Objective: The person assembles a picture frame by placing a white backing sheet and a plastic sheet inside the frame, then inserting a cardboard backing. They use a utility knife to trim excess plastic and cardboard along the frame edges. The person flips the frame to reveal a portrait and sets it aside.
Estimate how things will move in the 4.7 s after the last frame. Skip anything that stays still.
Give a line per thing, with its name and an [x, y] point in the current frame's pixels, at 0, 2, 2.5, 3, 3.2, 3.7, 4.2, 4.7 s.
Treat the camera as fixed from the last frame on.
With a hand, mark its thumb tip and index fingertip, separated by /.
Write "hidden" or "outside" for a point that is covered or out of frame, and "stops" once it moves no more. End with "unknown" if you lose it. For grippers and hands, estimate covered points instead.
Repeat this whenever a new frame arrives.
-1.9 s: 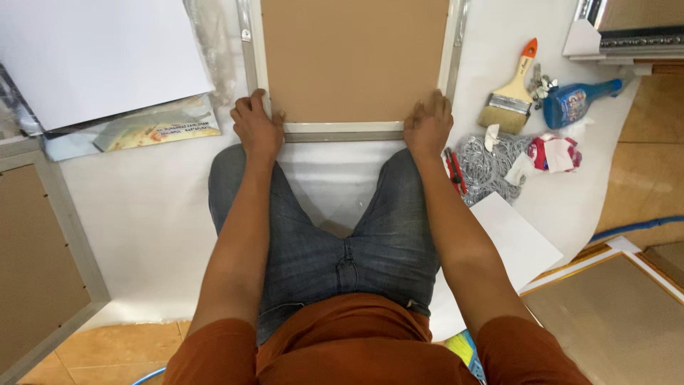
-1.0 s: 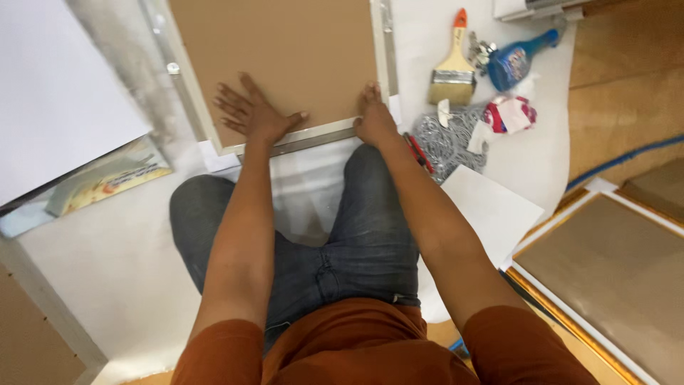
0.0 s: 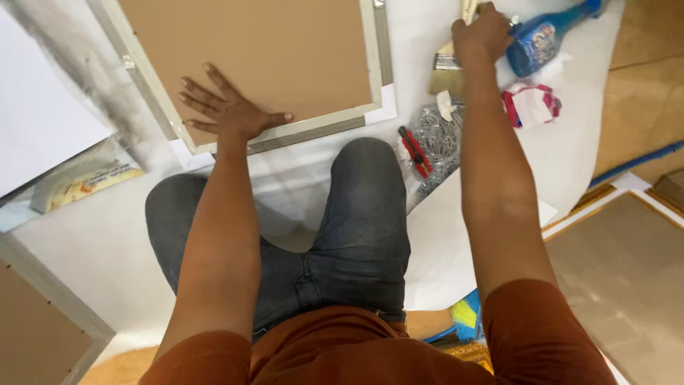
wide paintbrush with orange-tipped wooden handle: [457, 45] [342, 123] [333, 82] outside outside outside outside outside
left hand: [290, 114]/[202, 70] outside outside outside outside outside outside outside
right hand: [460, 21]/[481, 10] [292, 129]/[287, 122] [309, 68]/[294, 46] outside outside outside outside outside

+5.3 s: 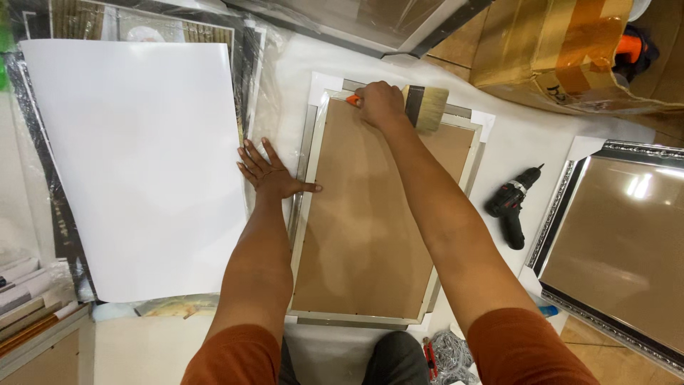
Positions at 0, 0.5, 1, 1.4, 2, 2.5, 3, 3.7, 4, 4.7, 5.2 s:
wide paintbrush with orange-tipped wooden handle: [402, 105] [394, 129] [362, 170] [334, 176] [330, 171] [339, 172] [507, 163] [514, 156] [509, 161] [472, 198] [470, 199]
right hand: [362, 104]/[359, 102] [362, 117]/[361, 105] [352, 132]/[363, 133] [325, 135]/[334, 141] [325, 131]/[332, 140] [340, 133]/[343, 137] [474, 140]/[475, 136] [472, 143]/[476, 138] [472, 146]/[476, 139] [481, 167]/[481, 160] [474, 164]/[476, 161]

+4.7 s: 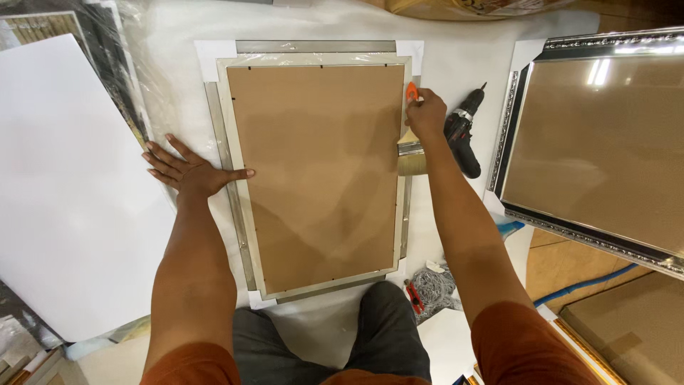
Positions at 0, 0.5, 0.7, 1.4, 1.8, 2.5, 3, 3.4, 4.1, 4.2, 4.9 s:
wide paintbrush with orange-tipped wooden handle: [410, 136] [409, 138] [416, 123] [288, 189] [274, 201] [284, 195] [288, 195] [288, 194] [351, 286] [347, 287] [303, 277]
left hand: [252, 171]/[164, 137] [252, 171]/[165, 138] [253, 166]/[166, 132] [245, 173]/[158, 136] [244, 174]/[160, 136] [246, 173]/[159, 135] [246, 174]/[160, 135] [245, 173]/[158, 135] [261, 188]/[196, 157] [271, 224]/[218, 201] [283, 292]/[230, 258]
right hand: [412, 101]/[412, 92] [404, 100]/[407, 95] [405, 89]/[408, 92] [259, 173]/[256, 156] [242, 176]/[243, 163] [251, 173]/[249, 161] [251, 175]/[251, 163] [252, 174]/[251, 168] [333, 264]/[333, 249] [330, 265]/[329, 250] [283, 256]/[286, 242]

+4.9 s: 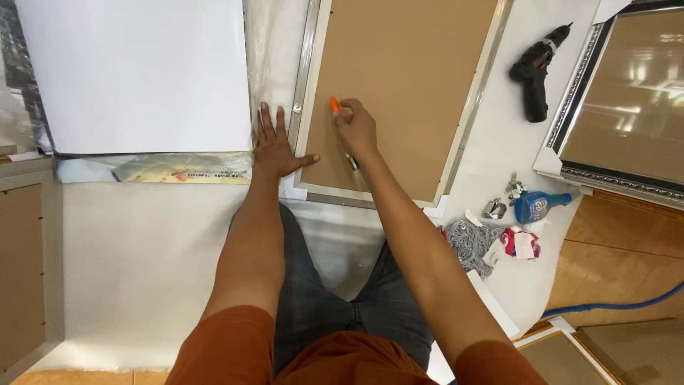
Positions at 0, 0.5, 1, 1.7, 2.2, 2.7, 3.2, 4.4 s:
wide paintbrush with orange-tipped wooden handle: [346, 148] [335, 137] [340, 128] [339, 192] [336, 191] [340, 191] [373, 190] [370, 194]
left hand: [318, 161]/[276, 106] [318, 160]/[277, 104] [316, 166]/[276, 101] [306, 179]/[278, 109] stops
right hand: [335, 112]/[341, 103] [320, 105]/[324, 101] [323, 100]/[328, 98] [315, 170]/[316, 163] [310, 170]/[314, 167] [314, 169]/[313, 160] [338, 185]/[331, 177] [334, 190]/[329, 182]

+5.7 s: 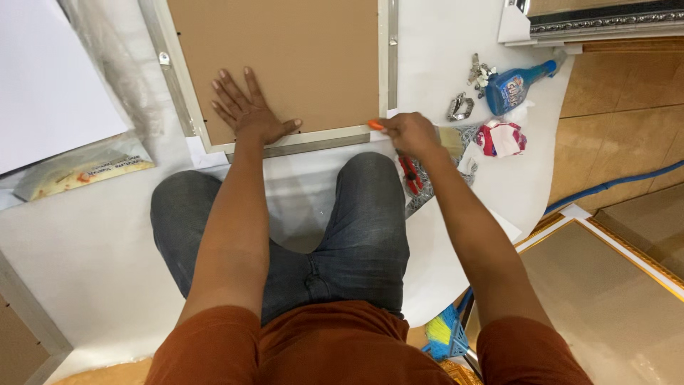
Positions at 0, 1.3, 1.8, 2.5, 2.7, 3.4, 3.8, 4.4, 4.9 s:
wide paintbrush with orange-tipped wooden handle: [422, 137] [407, 114] [116, 193] [26, 226] [91, 184] [219, 123] [215, 121] [182, 136] [159, 142]
left hand: [301, 122]/[243, 69] [256, 124]/[209, 91] outside [16, 313]/outside [35, 272]/outside [127, 227]/[77, 207] [116, 225]/[84, 204] [115, 225]/[83, 203] [107, 220]/[78, 197]
right hand: [386, 130]/[377, 120] [361, 111]/[353, 103] [32, 243]/[34, 223] outside [5, 223]/[15, 203] [189, 124]/[189, 109] [186, 122]/[186, 106] [145, 140]/[146, 125] [124, 148]/[123, 132]

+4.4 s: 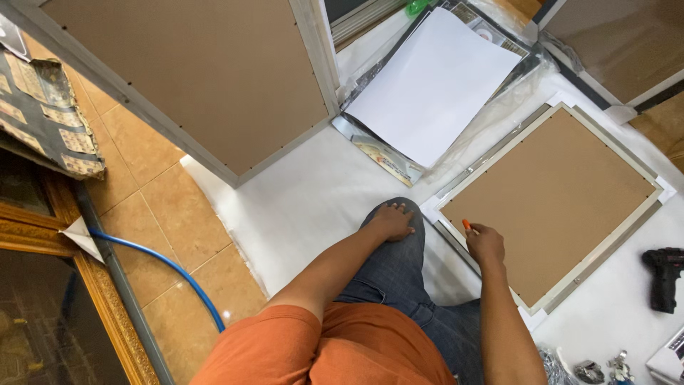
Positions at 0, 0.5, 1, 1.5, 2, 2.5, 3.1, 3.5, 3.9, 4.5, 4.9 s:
wide paintbrush with orange-tipped wooden handle: [479, 245] [468, 235] [464, 233] [473, 242] [518, 336] outside outside outside outside outside outside
left hand: [413, 230]/[412, 211] [415, 226]/[414, 208] [424, 223]/[429, 194] [421, 221]/[420, 189] [444, 272]/[447, 239] [448, 263]/[434, 206] [445, 266]/[431, 211] [445, 269]/[431, 212] [449, 271]/[435, 214] [497, 306]/[508, 250] [492, 305]/[504, 249]
right hand: [468, 229]/[470, 225] [458, 221]/[461, 217] [451, 218]/[455, 215] [453, 218]/[455, 214] [558, 327]/[552, 321] outside outside outside [535, 379]/outside [604, 369]/[610, 361] [606, 364]/[610, 357]

